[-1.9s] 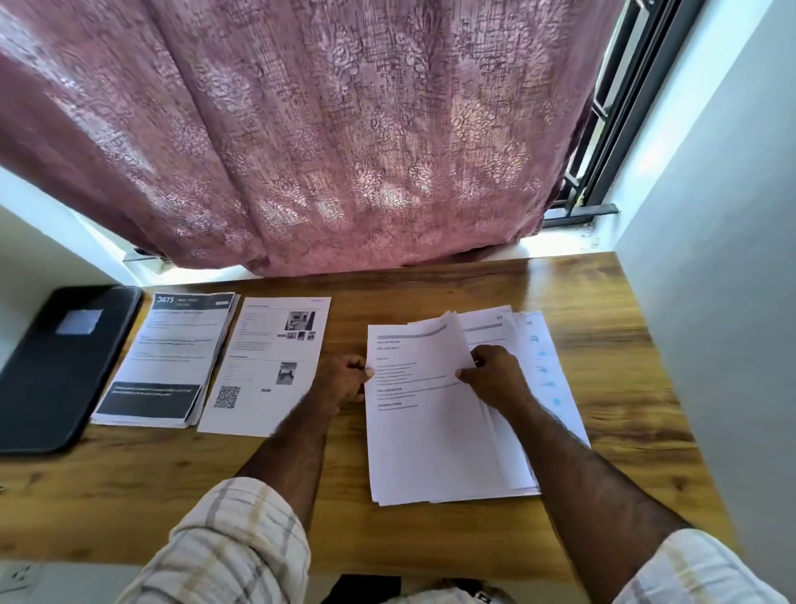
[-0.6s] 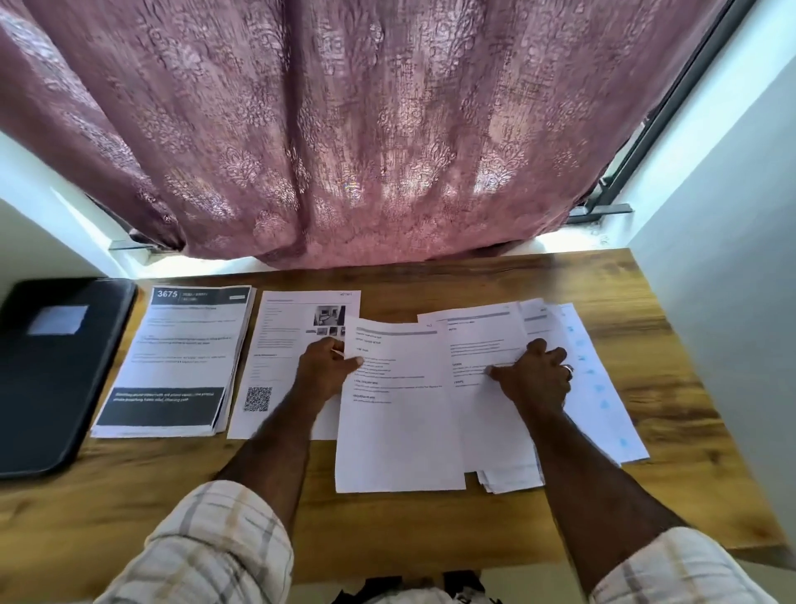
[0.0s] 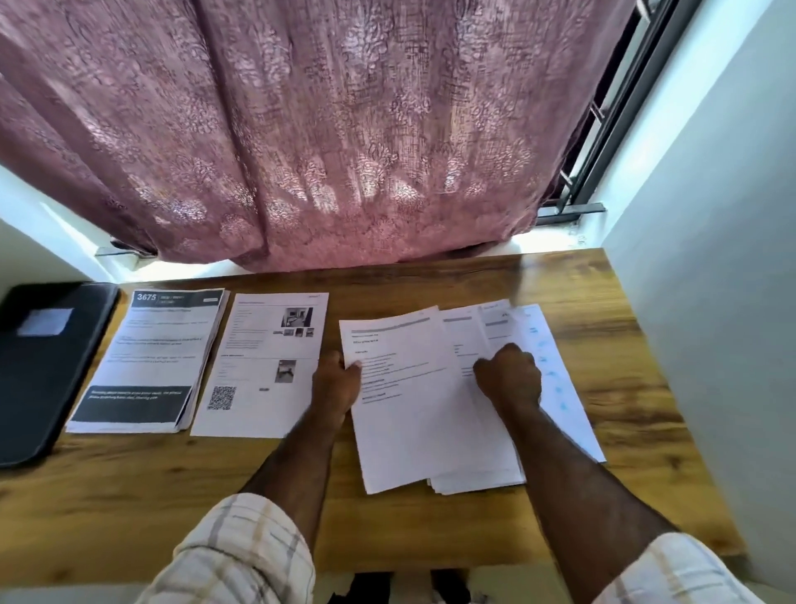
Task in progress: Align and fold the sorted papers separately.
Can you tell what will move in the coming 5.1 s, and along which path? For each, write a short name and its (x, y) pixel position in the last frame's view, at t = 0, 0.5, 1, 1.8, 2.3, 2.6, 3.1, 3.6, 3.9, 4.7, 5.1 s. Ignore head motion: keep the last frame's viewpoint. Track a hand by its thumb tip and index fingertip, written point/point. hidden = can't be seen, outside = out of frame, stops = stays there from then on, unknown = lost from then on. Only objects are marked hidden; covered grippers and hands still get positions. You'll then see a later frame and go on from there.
bundle of white printed papers: (404, 399) (419, 384) (375, 334) (393, 352) (398, 362) (395, 362) (382, 358) (334, 360) (355, 360) (381, 356) (381, 353)
white printed sheet: hidden hidden (447, 414) (479, 396) (482, 397) (486, 394) (470, 384) (410, 397) (377, 454) stops
white printed sheet: hidden hidden hidden hidden hidden hidden hidden (463, 416) (464, 402) (476, 401) (489, 371)
white printed sheet: (470, 392) (462, 373) hidden hidden hidden hidden hidden hidden hidden hidden hidden
left hand: (360, 359)/(353, 360) (388, 355)/(383, 344) (343, 316)/(339, 296) (361, 360)/(362, 345) (368, 371)/(367, 357) (367, 370)/(363, 354) (354, 371)/(350, 355) (311, 382)/(316, 366) (330, 377)/(329, 357) (358, 369)/(354, 351) (346, 360)/(344, 348)
right hand: (479, 363)/(500, 362) (457, 353)/(458, 347) (411, 314)/(412, 299) (491, 362)/(522, 347) (512, 360)/(515, 348) (524, 353)/(521, 343) (494, 330)/(492, 328) (427, 343)/(434, 342) (476, 345)/(494, 338) (492, 356)/(518, 340) (520, 315)/(520, 311)

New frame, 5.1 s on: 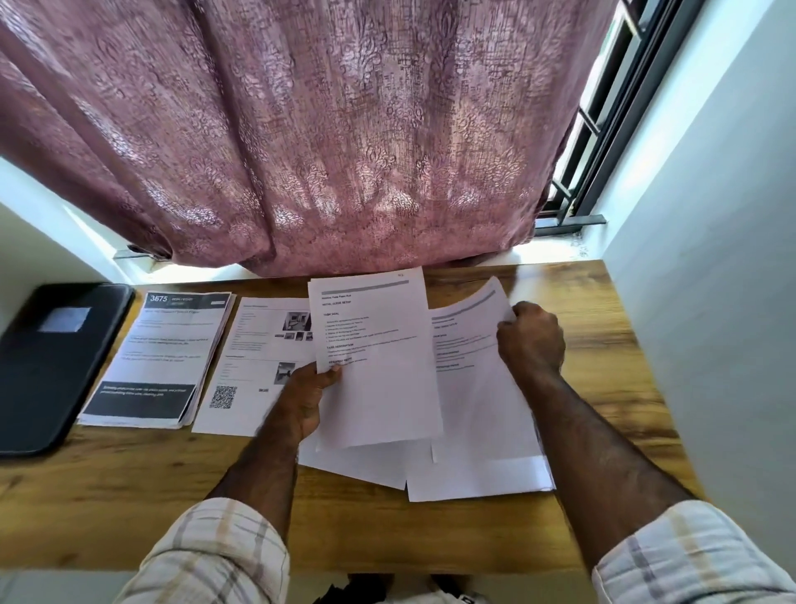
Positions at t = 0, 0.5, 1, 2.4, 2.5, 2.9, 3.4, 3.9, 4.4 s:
bundle of white printed papers: (376, 359) (362, 324) (369, 396) (380, 417) (383, 416) (392, 408) (392, 394) (410, 343) (405, 335)
white printed sheet: (479, 380) (465, 308) (456, 406) (454, 427) (457, 425) (457, 411) (467, 403) hidden hidden
left hand: (341, 365)/(340, 353) (334, 343)/(335, 330) (332, 387)/(331, 391) (340, 402)/(338, 403) (344, 409)/(340, 402) (355, 408)/(351, 394) (357, 402)/(354, 382) (379, 350)/(373, 315) (379, 348)/(372, 328)
right hand: (510, 325)/(512, 321) (495, 245)/(498, 239) (450, 358)/(458, 355) (443, 388)/(453, 381) (446, 387)/(453, 381) (457, 375)/(454, 366) (454, 371)/(455, 355) (444, 329)/(446, 310) (437, 337)/(441, 327)

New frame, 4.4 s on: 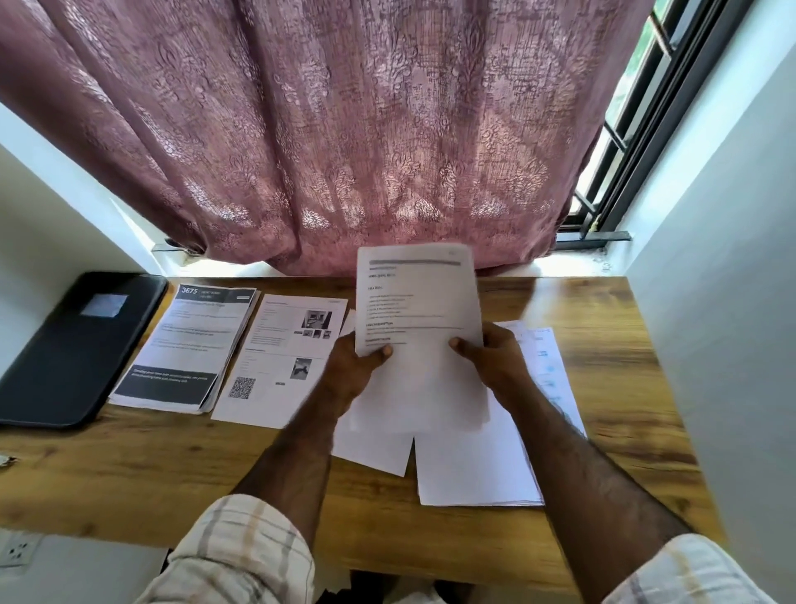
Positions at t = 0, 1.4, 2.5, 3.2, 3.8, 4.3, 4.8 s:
bundle of white printed papers: (419, 339) (416, 396) (346, 308) (359, 423) (338, 384) (307, 375) (327, 349)
white printed sheet: (373, 446) (373, 446) (373, 446) (373, 446) (375, 418) (376, 397) (389, 384)
white printed sheet: hidden (493, 410) (438, 295) (422, 424) (405, 407) hidden hidden
left hand: (393, 349)/(387, 330) (394, 396)/(390, 384) (321, 344)/(322, 321) (341, 415)/(342, 403) (317, 372)/(327, 358) (293, 356)/(294, 339) (305, 332)/(314, 322)
right hand: (451, 343)/(455, 333) (507, 355)/(508, 355) (469, 229)/(471, 230) (412, 336)/(405, 370) (391, 344)/(380, 349) (382, 377)/(422, 370) (403, 349)/(408, 337)

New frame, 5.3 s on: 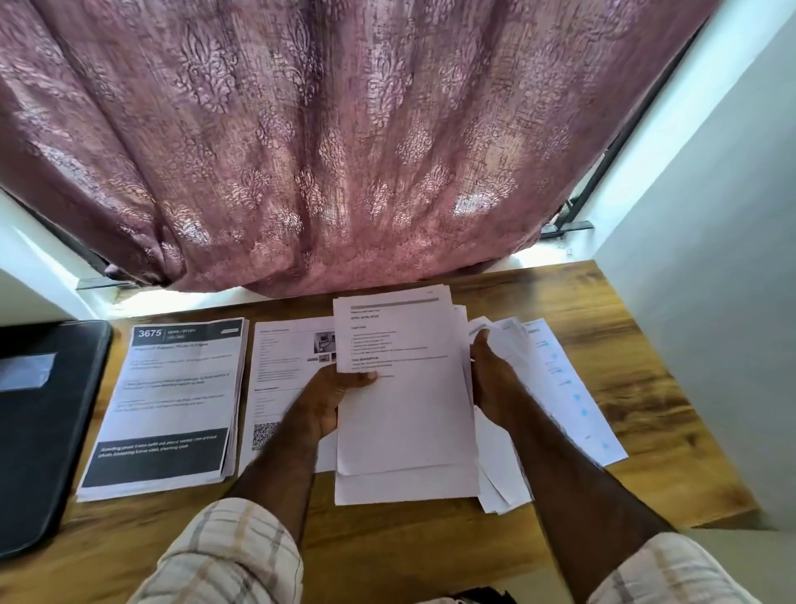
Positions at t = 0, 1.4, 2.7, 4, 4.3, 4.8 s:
bundle of white printed papers: (402, 389) (493, 394) (481, 321) (369, 484) (363, 502) (388, 479)
left hand: (377, 377)/(374, 360) (438, 389)/(413, 365) (443, 349)/(419, 334) (339, 507)/(330, 474) (314, 483)/(292, 473) (395, 394)/(374, 391)
right hand: (479, 330)/(456, 344) (502, 354)/(491, 350) (478, 344)/(480, 332) (396, 415)/(404, 405) (398, 435)/(406, 418) (485, 387)/(489, 374)

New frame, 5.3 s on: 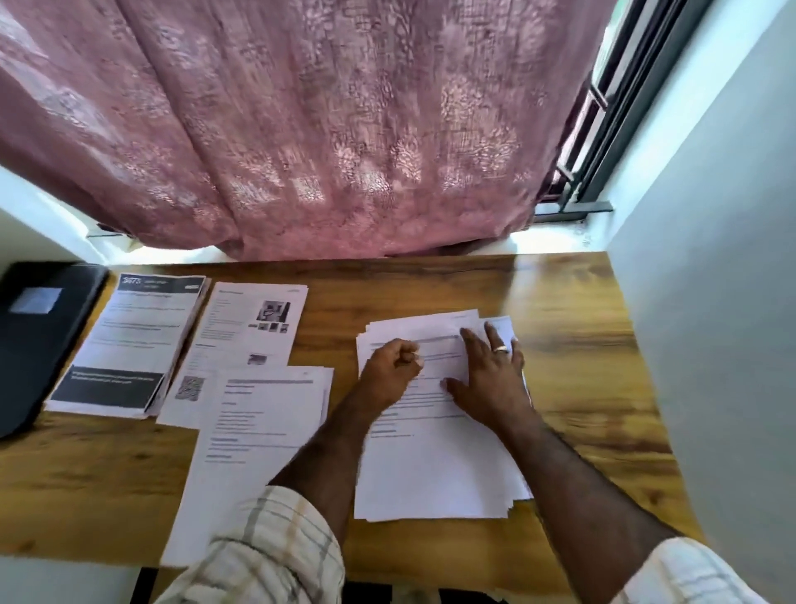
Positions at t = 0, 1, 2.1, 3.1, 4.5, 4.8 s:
small sheaf of white printed papers: (429, 423) (429, 424) (429, 428) (423, 434) stops
left hand: (424, 360)/(420, 352) (431, 351)/(409, 342) (422, 341)/(409, 343) (420, 361)/(420, 355) (423, 352)/(414, 354) (414, 336)/(421, 353)
right hand: (448, 380)/(467, 330) (463, 358)/(467, 350) (470, 327)/(468, 346) (465, 326)/(470, 318) (455, 366)/(456, 333) (454, 324)/(460, 330)

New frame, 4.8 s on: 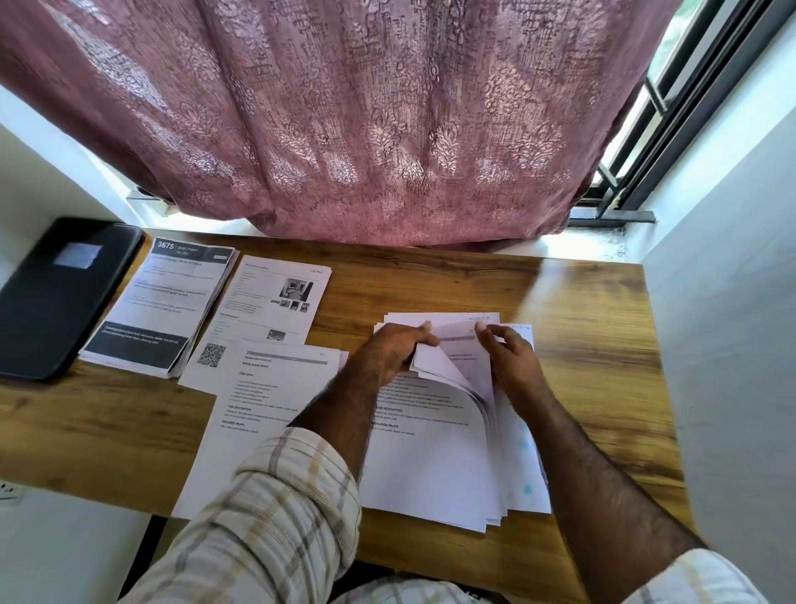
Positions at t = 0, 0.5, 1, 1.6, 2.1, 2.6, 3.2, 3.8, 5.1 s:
bundle of white printed papers: (259, 421) (259, 421) (259, 421) (259, 421) (259, 421) (181, 456) (193, 418) (127, 450) (178, 380)
small sheaf of white printed papers: (425, 430) (457, 347) (365, 272) (217, 397) (209, 400) (290, 427) (272, 442) (286, 429) (228, 367)
left hand: (431, 330)/(437, 347) (414, 310)/(409, 318) (327, 252)/(320, 229) (184, 376)/(196, 344) (175, 381)/(199, 353) (231, 381)/(219, 381) (232, 388)/(224, 388) (190, 379)/(193, 360) (188, 331)/(203, 314)
right hand: (473, 323)/(478, 329) (505, 266)/(492, 242) (422, 171)/(414, 168) (280, 298)/(286, 302) (282, 310)/(279, 320) (329, 391)/(338, 383) (318, 406)/(331, 387) (327, 402)/(346, 373) (253, 341)/(265, 327)

